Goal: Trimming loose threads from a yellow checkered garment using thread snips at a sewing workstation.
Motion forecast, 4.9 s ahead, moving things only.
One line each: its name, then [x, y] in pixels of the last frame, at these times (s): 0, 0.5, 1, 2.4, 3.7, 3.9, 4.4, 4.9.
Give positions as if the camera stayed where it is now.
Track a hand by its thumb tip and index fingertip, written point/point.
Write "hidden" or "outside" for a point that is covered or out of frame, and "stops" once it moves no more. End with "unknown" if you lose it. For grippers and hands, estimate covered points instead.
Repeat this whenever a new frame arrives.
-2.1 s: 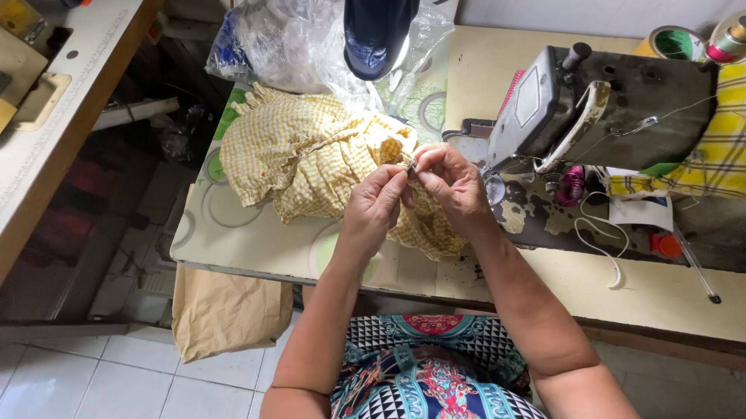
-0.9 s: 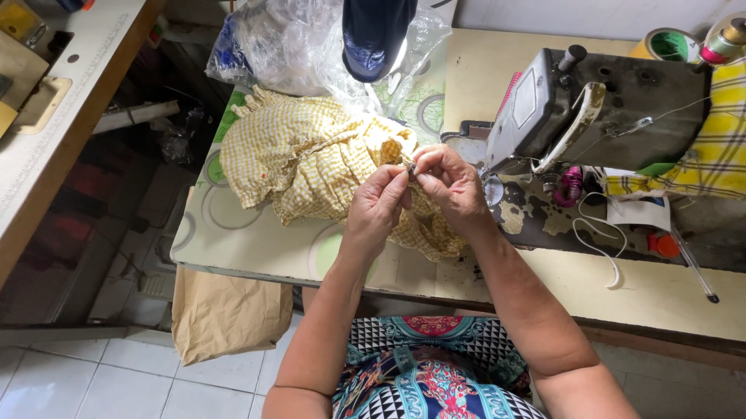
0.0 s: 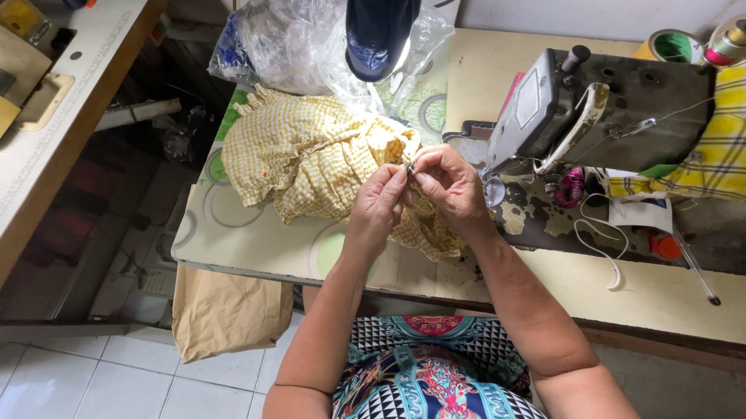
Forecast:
dark metal thread snips: [408, 172] [408, 173] [408, 175] [401, 133] [396, 140] [397, 142] [395, 145] [401, 149]
left hand: [400, 171]/[413, 180] [403, 173]/[411, 184] [402, 172]/[412, 185] [431, 151]/[428, 129] [424, 151]/[423, 142] [427, 153]/[426, 146] [420, 152]/[421, 145] [418, 149]/[420, 153]
right hand: [415, 174]/[415, 173] [414, 175]/[412, 175] [413, 175]/[413, 176] [422, 166]/[444, 140] [446, 141]/[451, 138] [445, 142]/[447, 141] [425, 157]/[435, 140] [416, 164]/[426, 142]

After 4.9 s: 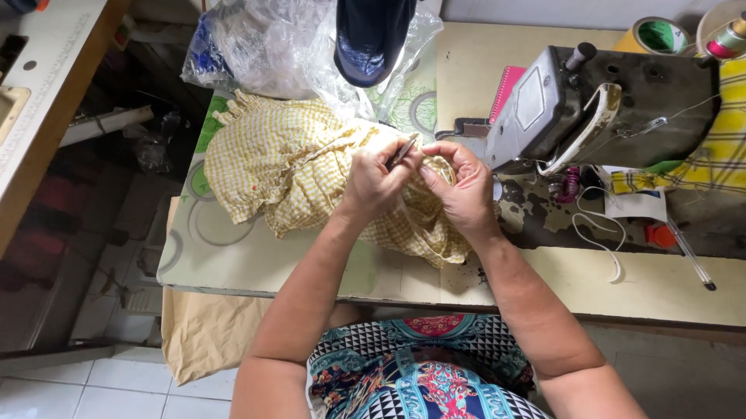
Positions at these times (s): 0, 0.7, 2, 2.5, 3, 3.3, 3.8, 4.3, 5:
dark metal thread snips: [397, 156] [404, 165] [400, 160] [413, 163] [418, 162] [386, 155] [392, 155] [401, 162] [372, 142]
left hand: [415, 155]/[417, 159] [415, 165]/[421, 152] [417, 156]/[420, 158] [419, 168]/[419, 146] [420, 169]/[424, 148] [416, 168]/[410, 136] [408, 157]/[409, 157] [427, 171]/[422, 163] [394, 144]/[396, 155]
right hand: [414, 171]/[423, 148] [425, 159]/[433, 142] [426, 164]/[430, 157] [426, 162]/[429, 158] [431, 161]/[436, 155] [424, 160]/[432, 148] stops

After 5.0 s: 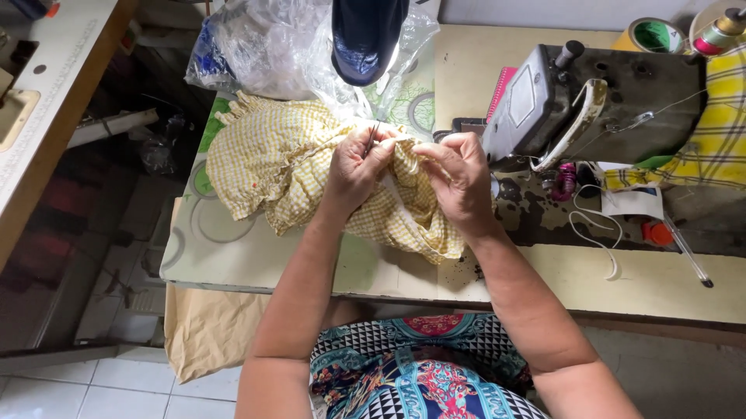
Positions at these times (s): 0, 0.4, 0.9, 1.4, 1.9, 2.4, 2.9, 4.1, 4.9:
dark metal thread snips: [371, 140] [381, 163] [388, 156] [375, 151] [375, 151] [375, 153] [388, 171] [394, 180] [404, 187]
left hand: [392, 142]/[394, 153] [416, 171]/[415, 158] [412, 162]/[410, 171] [407, 155]/[405, 168] [405, 157]/[403, 167] [412, 168]/[410, 165] [409, 161]/[416, 159] [406, 166]/[410, 164] [416, 171]/[418, 170]
right hand: [422, 162]/[417, 150] [417, 161]/[420, 160] [419, 165]/[417, 166] [433, 158]/[434, 161] [439, 156]/[441, 155] [417, 165]/[423, 146] [425, 188]/[430, 187] [434, 176]/[434, 172] [432, 165]/[428, 161]

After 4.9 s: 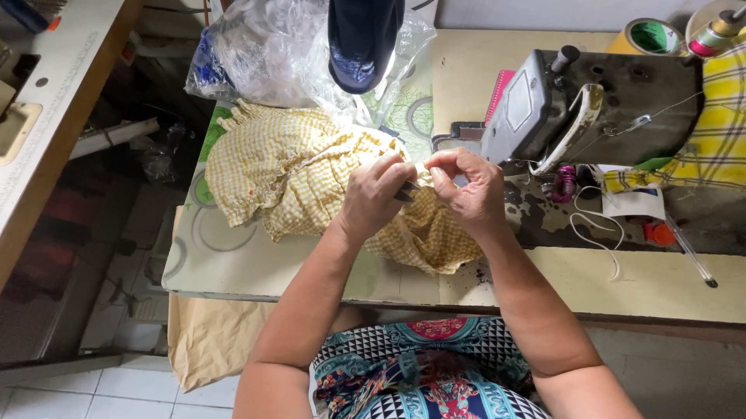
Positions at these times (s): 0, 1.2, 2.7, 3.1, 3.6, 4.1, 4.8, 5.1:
dark metal thread snips: [403, 192] [399, 186] [396, 188] [400, 188] [388, 179] [396, 187] stops
left hand: [415, 176]/[417, 175] [410, 172]/[411, 175] [405, 172]/[406, 177] [410, 176]/[418, 164] [397, 165]/[402, 166] [405, 172]/[413, 169] [411, 174]/[423, 173] [413, 178]/[424, 166]
right hand: [431, 170]/[427, 166] [429, 173]/[433, 173] [437, 164]/[439, 159] [417, 175]/[422, 170] [448, 160]/[450, 159] [419, 174]/[417, 166] [440, 158]/[438, 161] [443, 156]/[444, 158]

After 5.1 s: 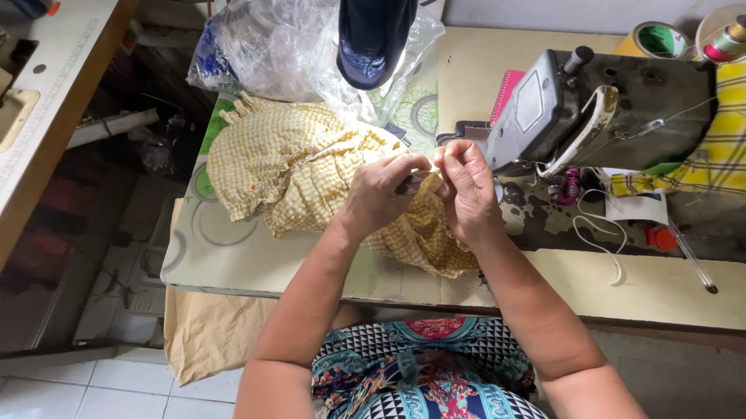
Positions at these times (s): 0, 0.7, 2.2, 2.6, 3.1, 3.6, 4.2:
dark metal thread snips: [406, 184] [355, 149] [378, 150] [383, 152] [373, 147] [372, 151] [394, 159]
left hand: [418, 176]/[430, 165] [371, 141]/[365, 136] [413, 153]/[408, 163] [409, 156]/[408, 165] [400, 147]/[400, 159] [409, 157]/[400, 162] [425, 163]/[424, 171]
right hand: [450, 155]/[450, 157] [388, 205]/[384, 197] [410, 170]/[411, 158] [413, 169]/[413, 166] [457, 150]/[456, 154] [476, 148]/[474, 148] [446, 160]/[443, 159]

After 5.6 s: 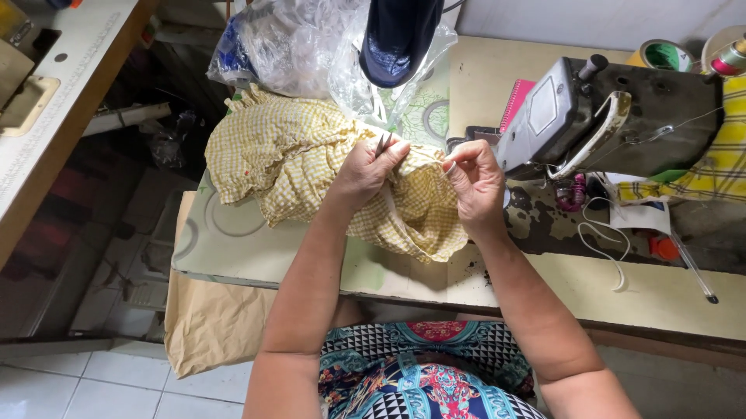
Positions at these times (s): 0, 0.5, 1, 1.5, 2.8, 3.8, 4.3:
dark metal thread snips: [382, 145] [376, 147] [425, 192] [408, 186] [412, 181] [383, 148] [390, 150]
left hand: [406, 146]/[405, 164] [405, 141]/[410, 137] [433, 173]/[436, 164] [413, 163]/[412, 171] [421, 176]/[425, 174] [406, 157]/[408, 169] [412, 155]/[414, 170]
right hand: [444, 162]/[449, 163] [429, 177]/[437, 162] [447, 171]/[441, 180] [441, 197]/[440, 195] [438, 169]/[440, 173] [452, 144]/[450, 138] [418, 172]/[416, 169]

